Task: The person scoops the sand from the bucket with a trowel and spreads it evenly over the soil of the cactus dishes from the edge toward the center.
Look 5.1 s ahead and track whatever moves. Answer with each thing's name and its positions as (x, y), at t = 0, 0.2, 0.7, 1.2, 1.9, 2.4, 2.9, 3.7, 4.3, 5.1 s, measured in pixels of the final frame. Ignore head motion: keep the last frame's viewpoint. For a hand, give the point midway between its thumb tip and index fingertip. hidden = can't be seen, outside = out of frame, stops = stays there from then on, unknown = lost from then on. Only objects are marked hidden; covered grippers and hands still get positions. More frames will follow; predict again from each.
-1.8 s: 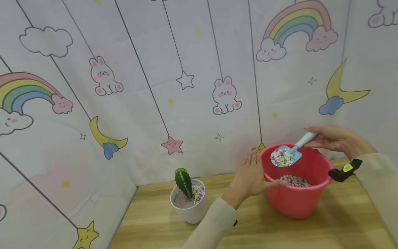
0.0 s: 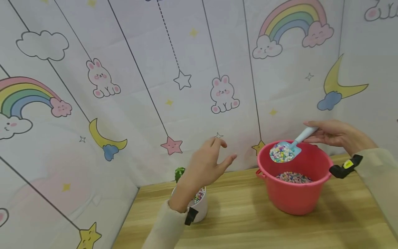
light blue plastic trowel: (292, 145) (292, 145) (286, 145) (273, 145) (259, 148) (248, 151) (237, 153) (221, 161) (213, 169) (211, 172)
white pot with cactus: (196, 202) (196, 202) (196, 202) (196, 202) (196, 202) (196, 202) (196, 202) (196, 202) (188, 201) (187, 201)
left hand: (226, 152) (213, 153) (176, 163) (170, 182) (178, 192) stops
right hand: (297, 126) (296, 126) (290, 126) (279, 125) (263, 127) (252, 130) (241, 134) (227, 141) (219, 149) (217, 152)

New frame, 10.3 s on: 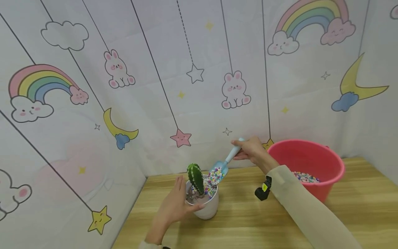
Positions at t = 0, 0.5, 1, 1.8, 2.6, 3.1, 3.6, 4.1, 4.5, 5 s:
light blue plastic trowel: (225, 163) (225, 162) (226, 163) (223, 166) (226, 164) (227, 162) (228, 160) (230, 158) (238, 149) (264, 136)
white pot with cactus: (203, 196) (204, 196) (206, 196) (206, 196) (207, 195) (209, 195) (211, 195) (210, 195) (208, 189) (208, 189)
left hand: (191, 189) (193, 188) (193, 189) (194, 188) (195, 188) (196, 189) (196, 189) (193, 185) (184, 172) (222, 166)
right hand: (230, 143) (229, 144) (230, 144) (225, 145) (228, 144) (229, 143) (228, 141) (233, 138) (245, 128) (271, 114)

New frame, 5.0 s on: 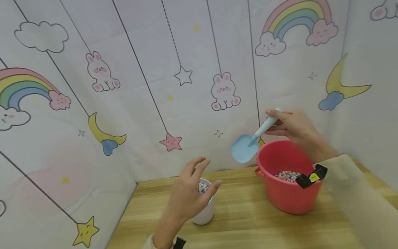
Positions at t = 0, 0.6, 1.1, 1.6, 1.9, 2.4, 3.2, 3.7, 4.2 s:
light blue plastic trowel: (254, 138) (283, 136) (285, 141) (284, 153) (285, 162) (286, 167) (287, 165) (286, 161) (286, 156)
left hand: (212, 170) (248, 168) (264, 163) (267, 162) unknown
right hand: (261, 115) (281, 113) (279, 126) (271, 139) (273, 147) (273, 151) (275, 148) (276, 143) (281, 136)

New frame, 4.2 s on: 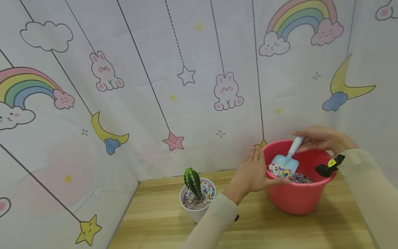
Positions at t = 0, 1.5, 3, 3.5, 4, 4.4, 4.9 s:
light blue plastic trowel: (289, 156) (291, 148) (277, 144) (262, 145) (248, 149) (238, 154) (227, 160)
left hand: (270, 162) (263, 157) (184, 158) (177, 170) (182, 183) (185, 188) (187, 190)
right hand: (285, 136) (293, 127) (279, 124) (265, 126) (251, 130) (243, 134) (231, 139)

